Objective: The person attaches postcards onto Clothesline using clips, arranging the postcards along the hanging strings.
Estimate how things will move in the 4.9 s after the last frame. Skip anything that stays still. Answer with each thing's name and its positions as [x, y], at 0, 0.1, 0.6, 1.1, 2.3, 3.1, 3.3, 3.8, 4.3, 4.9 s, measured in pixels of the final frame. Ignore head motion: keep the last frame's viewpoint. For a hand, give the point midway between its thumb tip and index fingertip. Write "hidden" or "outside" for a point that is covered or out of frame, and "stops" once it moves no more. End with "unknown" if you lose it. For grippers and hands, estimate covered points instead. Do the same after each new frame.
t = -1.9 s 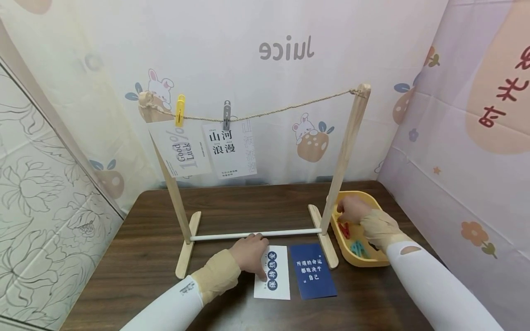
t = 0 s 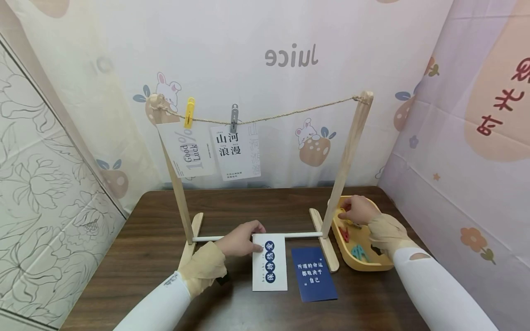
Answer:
white postcard with blue circles: [270, 262] [271, 257] [271, 248] [271, 238] [275, 216] [273, 207] [274, 204] [276, 196] [278, 189] [278, 181]
yellow clothes clip: [341, 211] [341, 209] [342, 203] [342, 202] [344, 199] [345, 194] [344, 194] [339, 192] [332, 187] [323, 172]
left hand: [271, 245] [271, 243] [272, 236] [272, 226] [273, 207] [272, 197] [272, 195] [274, 186] [276, 179] [277, 171]
right hand: [350, 216] [351, 213] [350, 206] [352, 205] [353, 203] [352, 199] [352, 199] [347, 195] [340, 190] [333, 175]

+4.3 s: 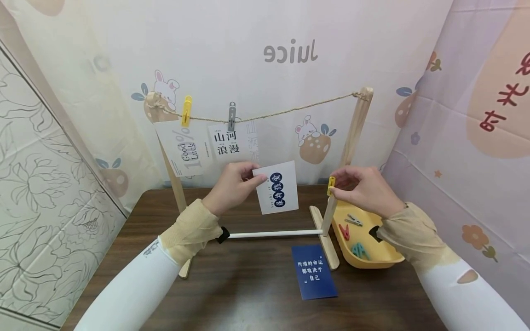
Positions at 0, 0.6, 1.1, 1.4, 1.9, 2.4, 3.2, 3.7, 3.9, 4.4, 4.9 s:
white postcard with blue circles: [277, 188] [277, 180] [277, 171] [277, 167] [277, 161] [278, 156] [279, 152] [279, 148] stops
yellow clothes clip: [331, 185] [323, 170] [317, 158] [315, 153] [313, 143] [309, 130] [303, 112] [292, 105] [288, 106] [283, 108] [282, 109]
left hand: [275, 178] [276, 169] [276, 159] [275, 155] [276, 148] [278, 143] [279, 136] [279, 134] stops
right hand: [339, 188] [333, 173] [326, 160] [325, 152] [323, 142] [321, 129] [317, 108] [306, 100] [300, 99] [293, 100] [291, 100]

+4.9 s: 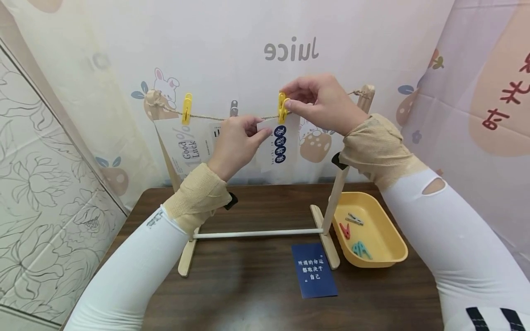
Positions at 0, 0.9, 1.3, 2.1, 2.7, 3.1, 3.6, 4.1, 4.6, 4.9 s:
left hand: [278, 129] [269, 136] [268, 141] [272, 155] [274, 166] [275, 172] [273, 180] [277, 189] [280, 196] [282, 199]
right hand: [291, 98] [292, 101] [294, 100] [306, 111] [315, 128] [319, 138] [321, 151] [326, 163] [329, 173] [332, 177]

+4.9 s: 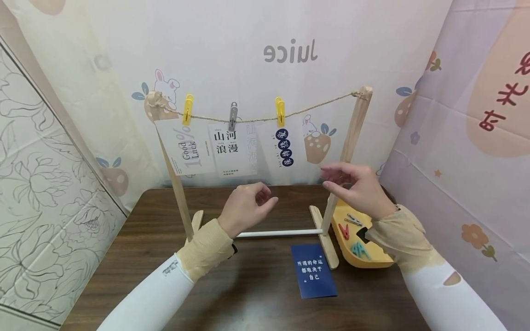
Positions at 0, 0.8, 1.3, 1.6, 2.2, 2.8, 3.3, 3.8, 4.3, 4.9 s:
left hand: [281, 199] [284, 205] [287, 212] [290, 216] [295, 225] [300, 236] [302, 243] [304, 250] [308, 255] [312, 263]
right hand: [331, 177] [346, 187] [353, 192] [357, 193] [359, 198] [356, 201] [354, 206] [352, 211] [356, 214] [359, 220]

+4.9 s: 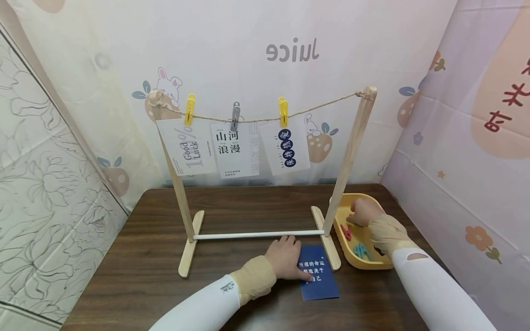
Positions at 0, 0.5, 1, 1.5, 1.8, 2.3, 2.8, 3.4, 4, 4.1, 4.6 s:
dark blue postcard: [316, 271] [311, 273] [308, 276] [306, 271] [305, 267] [302, 261] [302, 256] [302, 247] [303, 234] [303, 233] [302, 223]
gray clothes clip: hidden hidden hidden hidden hidden [350, 211] [352, 203] [353, 197] [357, 189] [357, 188] [357, 183]
left hand: [314, 264] [310, 269] [306, 270] [305, 259] [305, 252] [304, 246] [303, 244] [304, 234] [305, 222] [305, 221] [305, 212]
right hand: [361, 221] [361, 225] [360, 226] [362, 222] [360, 220] [359, 213] [359, 206] [359, 200] [363, 193] [364, 192] [364, 188]

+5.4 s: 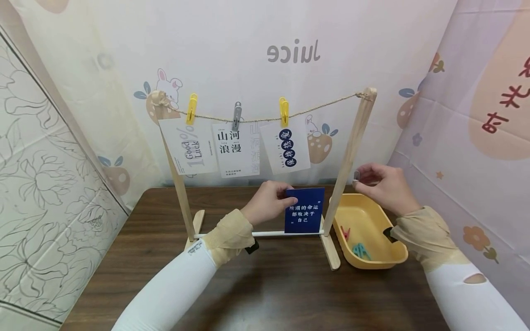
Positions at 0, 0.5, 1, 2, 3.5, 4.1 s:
dark blue postcard: [304, 211] [306, 202] [308, 196] [313, 180] [318, 163] [321, 156]
gray clothes clip: [356, 176] [357, 171] [358, 167] [355, 155] [352, 128] [351, 112]
left hand: [305, 201] [307, 194] [308, 189] [313, 171] [318, 155] [320, 148]
right hand: [365, 180] [366, 175] [367, 170] [364, 160] [364, 131] [366, 110]

